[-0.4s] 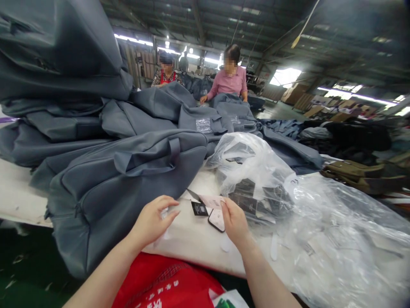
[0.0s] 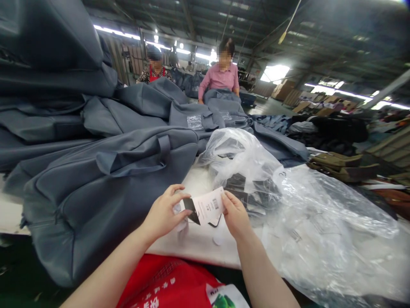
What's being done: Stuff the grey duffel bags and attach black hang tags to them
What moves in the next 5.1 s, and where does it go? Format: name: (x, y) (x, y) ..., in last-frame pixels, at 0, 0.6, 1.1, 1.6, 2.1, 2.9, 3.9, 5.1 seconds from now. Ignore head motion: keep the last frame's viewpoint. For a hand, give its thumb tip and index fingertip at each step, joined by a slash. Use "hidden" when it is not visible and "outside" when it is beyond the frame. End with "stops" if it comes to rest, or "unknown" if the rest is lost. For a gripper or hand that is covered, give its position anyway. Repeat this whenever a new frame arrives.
black hang tag with white barcode label: (201, 209) (186, 208) (178, 201) (189, 217) (186, 225) (187, 210) (180, 215) (98, 257)
white cloth: (180, 218) (170, 216) (166, 210) (170, 230) (170, 242) hidden (174, 243) (92, 273)
left hand: (188, 210)/(189, 199) (183, 205)/(181, 202) (173, 195)/(172, 196) (182, 215)/(186, 215) (184, 217)/(187, 217) (182, 218)/(183, 216) (177, 203)/(180, 203) (122, 218)/(126, 225)
right hand: (220, 195)/(215, 197) (191, 194)/(179, 206) (190, 220)/(191, 205) (189, 229)/(186, 201) (196, 226)/(181, 199) (196, 206)/(195, 208) (187, 201)/(184, 201) (129, 185)/(131, 187)

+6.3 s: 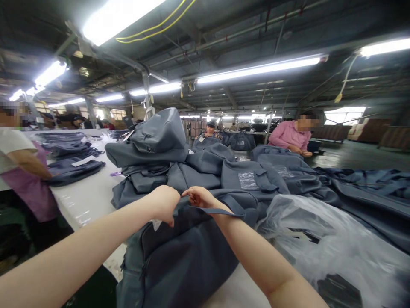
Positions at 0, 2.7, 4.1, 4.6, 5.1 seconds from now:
grey duffel bag: (186, 244) (185, 261) (193, 248) (204, 228) (206, 144)
black hang tag with white barcode label: hidden (203, 246) (223, 256) (189, 256) (192, 125)
white cloth: (157, 223) (162, 247) (139, 306) (173, 249) (203, 199)
left hand: (175, 222)/(175, 210) (167, 215)/(173, 216) (149, 272)/(148, 269) unknown
right hand: (188, 191)/(183, 197) (207, 248)/(207, 251) (218, 272)/(212, 276) (245, 248)/(241, 241) (223, 153)/(224, 152)

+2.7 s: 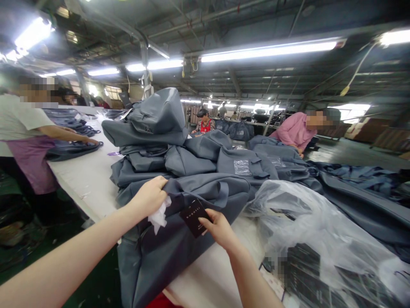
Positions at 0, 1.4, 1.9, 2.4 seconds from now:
grey duffel bag: (179, 227) (186, 220) (197, 203) (205, 127)
black hang tag with white barcode label: (195, 217) (213, 227) (182, 225) (192, 106)
white cloth: (159, 215) (138, 260) (169, 218) (199, 178)
left hand: (164, 189)/(170, 191) (147, 236)/(146, 234) unknown
right hand: (199, 219)/(199, 221) (207, 240)/(202, 242) (232, 220)/(230, 215) (221, 137)/(222, 136)

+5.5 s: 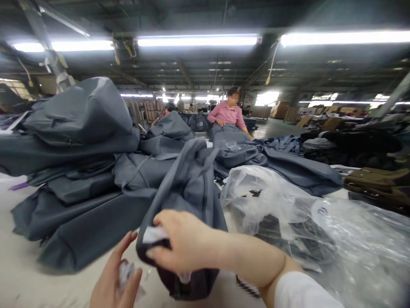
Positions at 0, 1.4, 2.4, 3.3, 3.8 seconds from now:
white cloth: hidden (186, 292) (192, 300) (182, 175) hidden
grey duffel bag: (187, 210) (169, 234) (171, 242) (180, 258) (162, 257)
right hand: (157, 237)/(159, 222) outside outside (178, 175)/(177, 174) (196, 258)/(212, 253)

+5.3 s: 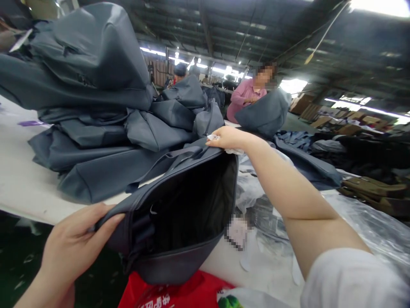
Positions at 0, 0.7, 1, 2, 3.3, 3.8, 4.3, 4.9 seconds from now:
white cloth: (221, 142) (235, 146) (236, 147) (230, 142) hidden hidden hidden hidden
grey duffel bag: (176, 214) (179, 212) (185, 212) (180, 204) (173, 219) (169, 213) (174, 209) (177, 216)
grey shoulder strap: (141, 231) (145, 231) (149, 230) hidden hidden (139, 242) (150, 227) (157, 238)
right hand: (207, 143)/(212, 144) (232, 154)/(231, 153) (234, 151)/(237, 151) (224, 135)/(224, 136) unknown

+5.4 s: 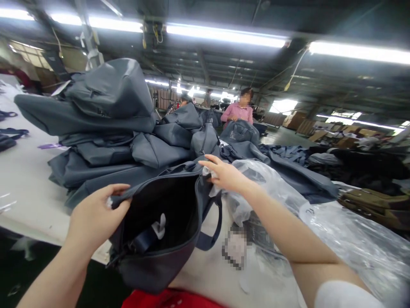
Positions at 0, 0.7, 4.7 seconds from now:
white cloth: (210, 180) (206, 168) hidden
grey duffel bag: (163, 227) (169, 219) (159, 192)
left hand: (130, 197)/(130, 188) (197, 168)/(197, 167) unknown
right hand: (213, 177)/(202, 162) (201, 164)/(196, 161) (246, 203)/(251, 202)

